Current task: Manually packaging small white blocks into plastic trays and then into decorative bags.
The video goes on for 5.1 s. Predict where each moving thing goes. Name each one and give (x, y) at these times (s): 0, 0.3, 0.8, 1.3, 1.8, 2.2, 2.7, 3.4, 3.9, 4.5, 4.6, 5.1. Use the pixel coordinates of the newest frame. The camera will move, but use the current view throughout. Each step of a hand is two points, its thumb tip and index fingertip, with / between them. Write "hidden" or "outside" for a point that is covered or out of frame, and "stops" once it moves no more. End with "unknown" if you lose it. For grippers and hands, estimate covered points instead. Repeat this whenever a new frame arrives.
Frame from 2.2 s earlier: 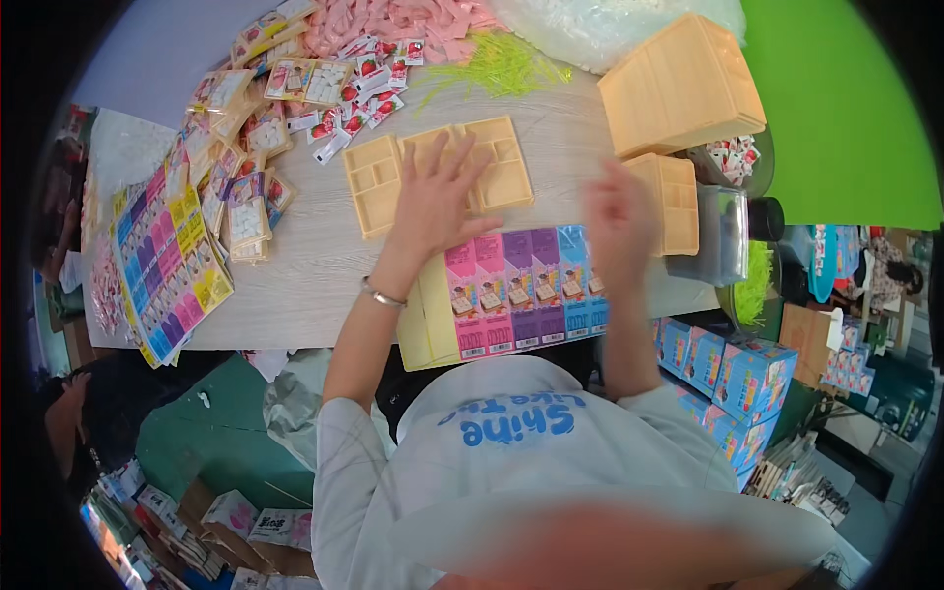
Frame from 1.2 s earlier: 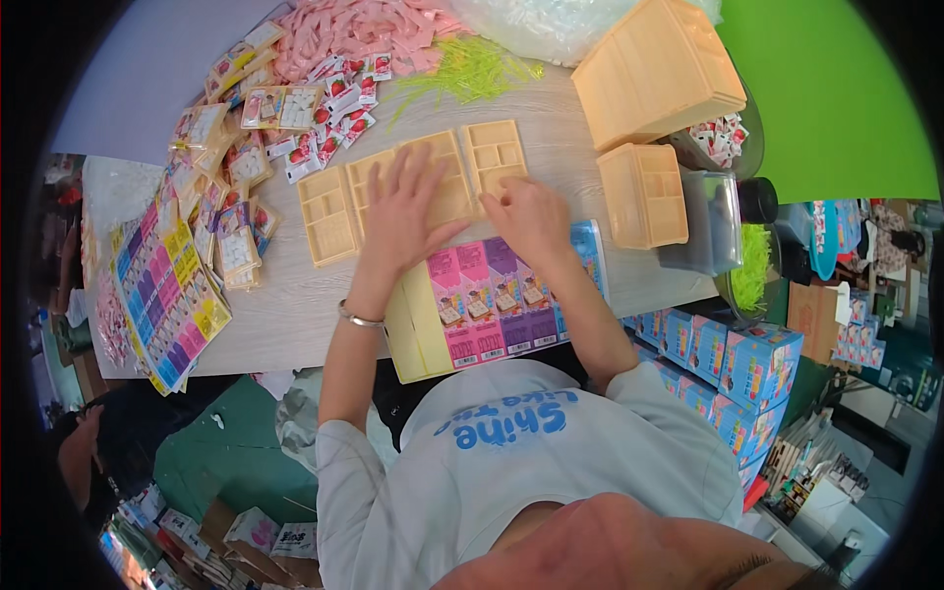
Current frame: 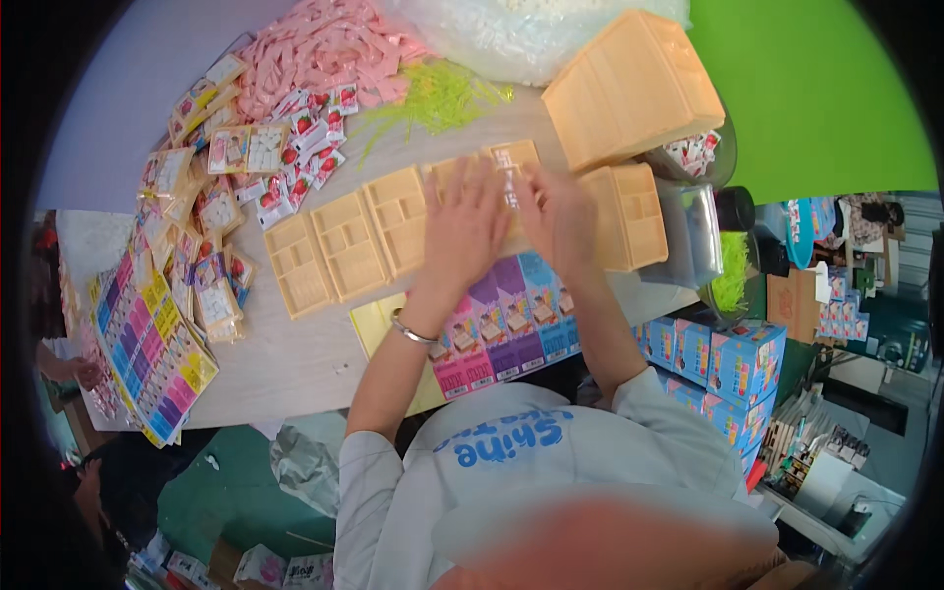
handful of small white blocks: hidden hidden hidden (534, 108) (532, 209) (532, 214) (542, 213) (520, 213) (536, 213) (534, 213) stops
left hand: (507, 216)/(499, 173) (523, 229)/(504, 187) (524, 234)/(506, 191) (530, 239)/(509, 185) (531, 237)/(507, 189) (530, 239)/(510, 184) (529, 250)/(529, 201) (527, 255)/(504, 195) (536, 259)/(521, 199) (541, 245)/(539, 197) (536, 245)/(531, 198) (534, 257)/(538, 214)
right hand: (521, 179)/(522, 172) outside outside (559, 58)/(537, 89) (545, 167)/(531, 187) (548, 173)/(535, 188) (590, 169)/(570, 162) (536, 214)/(537, 202) (558, 166)/(541, 162) (580, 168)/(568, 159) (563, 188)/(562, 178) (549, 197)/(559, 186)

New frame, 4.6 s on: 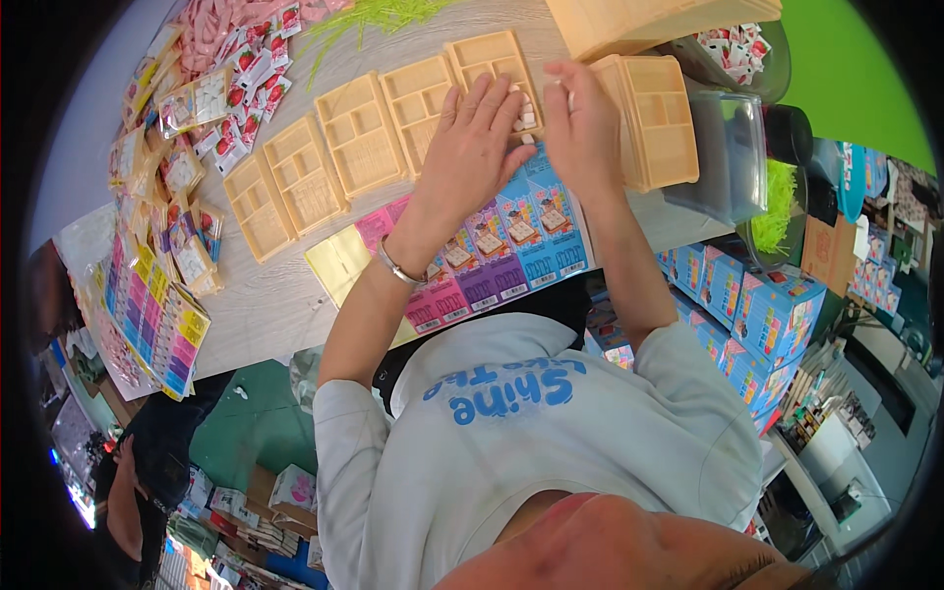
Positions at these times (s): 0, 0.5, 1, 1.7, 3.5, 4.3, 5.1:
handful of small white blocks: (519, 111) (514, 110) (513, 113) (518, 128) (487, 99) stops
left hand: (531, 149)/(521, 92) (527, 163)/(530, 112) (514, 136)/(518, 120) (531, 177)/(521, 104) (470, 115)/(432, 51) (438, 166)/(410, 105) (449, 163)/(415, 112)
right hand: (558, 79)/(557, 66) (548, 91)/(561, 78) (543, 122)/(548, 111) (543, 125)/(549, 112) outside unknown

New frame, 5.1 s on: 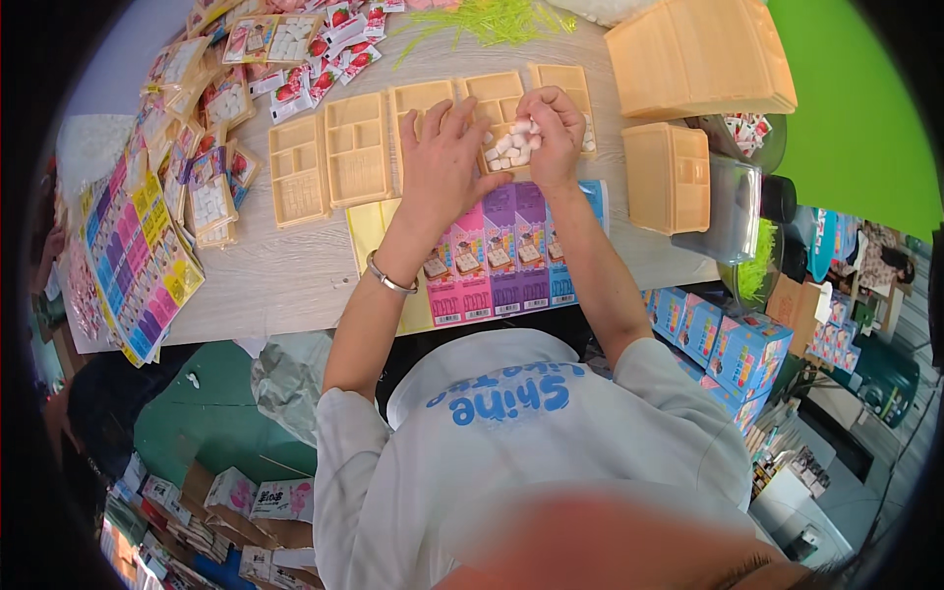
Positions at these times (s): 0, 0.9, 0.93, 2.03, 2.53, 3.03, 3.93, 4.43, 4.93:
left hand: (503, 176)/(487, 122) (485, 139)/(491, 119) (483, 140)/(492, 121) (496, 188)/(495, 146) (493, 182)/(497, 132) (498, 197)/(497, 131) (500, 204)/(505, 141) (503, 195)/(497, 134) (503, 184)/(492, 173)
right hand: (531, 100)/(525, 107) (506, 132)/(515, 124) (503, 137)/(514, 125) (516, 141)/(520, 127) (516, 139)/(517, 126) (517, 153)/(516, 143) (522, 182)/(524, 168) (540, 160)/(533, 157) (565, 144)/(555, 151)

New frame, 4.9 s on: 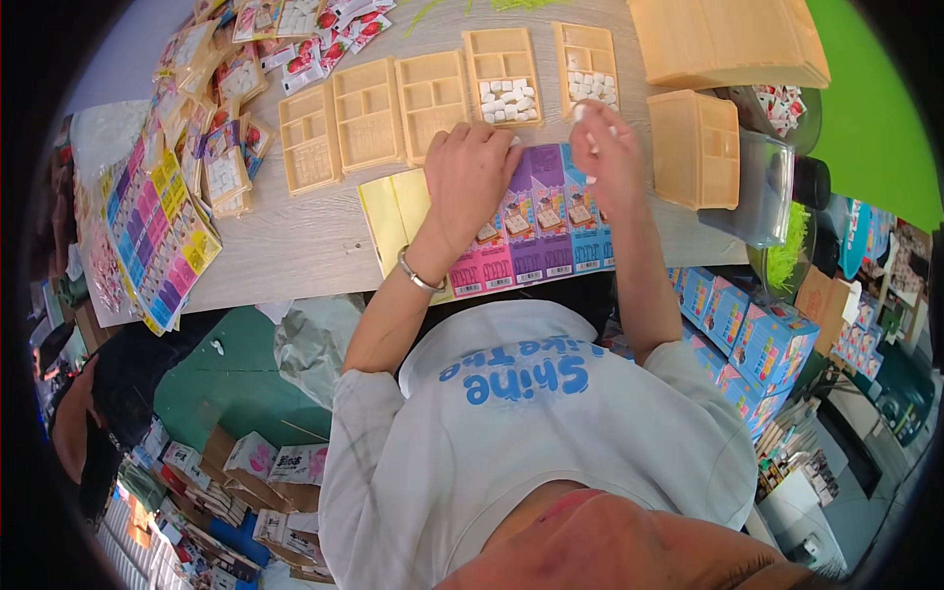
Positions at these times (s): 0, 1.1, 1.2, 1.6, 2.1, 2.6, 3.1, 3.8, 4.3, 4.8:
handful of small white blocks: (584, 125) (428, 138) (430, 140) (446, 134) hidden hidden hidden hidden (425, 125) (425, 125)
left hand: (522, 150)/(510, 139) (448, 159)/(425, 107) (448, 160)/(426, 108) (453, 164)/(428, 107) (483, 129)/(475, 99) (500, 118)/(499, 111) (514, 136)/(522, 84) (521, 154)/(517, 112) (528, 159)/(526, 111) (520, 255)/(522, 211)
right hand: (586, 110)/(576, 117) (462, 129)/(441, 109) (465, 133)/(437, 114) (487, 127)/(475, 107) (543, 99)/(542, 89) (513, 93)/(514, 84) (547, 118)/(541, 105) (543, 128)/(535, 116) outside outside

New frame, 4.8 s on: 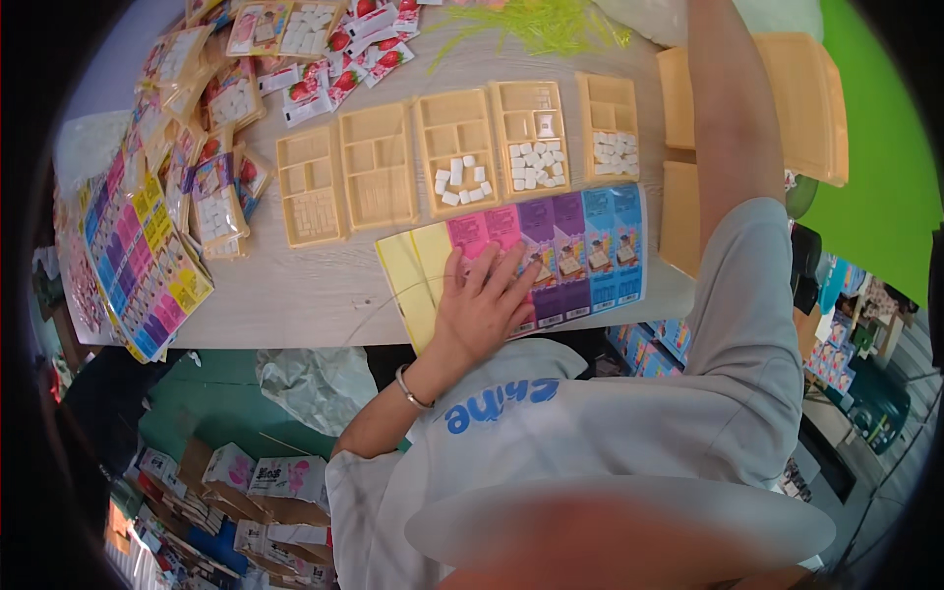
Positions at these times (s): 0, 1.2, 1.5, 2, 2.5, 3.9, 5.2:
left hand: (528, 307)/(535, 267) (535, 191)/(549, 169) (531, 190)/(548, 171) (473, 183)/(461, 130) (469, 189)/(464, 162) (489, 231)/(468, 162) (483, 237)/(481, 171)
right hand: outside (560, 168)/(562, 154) (567, 172)/(566, 161) (489, 116)/(468, 141) (525, 147)/(507, 143) (496, 220)/(502, 213) (508, 194)/(500, 178)

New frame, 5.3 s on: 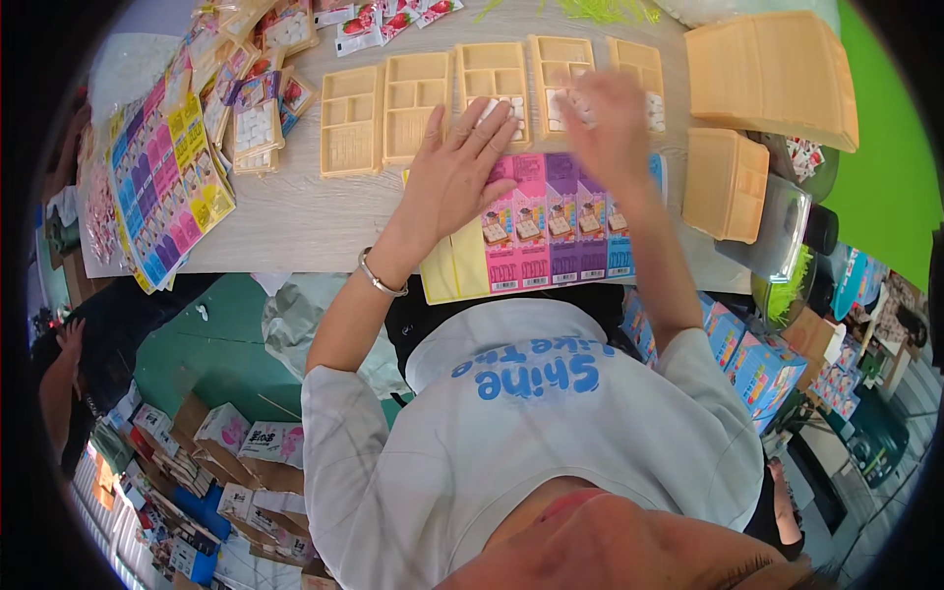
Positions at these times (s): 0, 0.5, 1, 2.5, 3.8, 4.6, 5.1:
beige plastic compartment tray: (350, 121) (350, 121) (366, 123) (360, 144) stops
beige plastic compartment tray: (416, 108) (416, 108) (438, 95) (430, 97) stops
handful of small white blocks: hidden hidden hidden (448, 117) (416, 123) hidden hidden
left hand: (514, 182)/(516, 116) (465, 153)/(423, 92) (450, 153)/(436, 116) (445, 138)/(430, 117) (496, 144)/(488, 107) (494, 130)/(484, 102) (497, 132)/(485, 102)
right hand: (562, 95)/(561, 81) outside outside (452, 88)/(438, 84) (580, 105)/(562, 98) (500, 103)/(494, 87) (505, 100)/(501, 91)

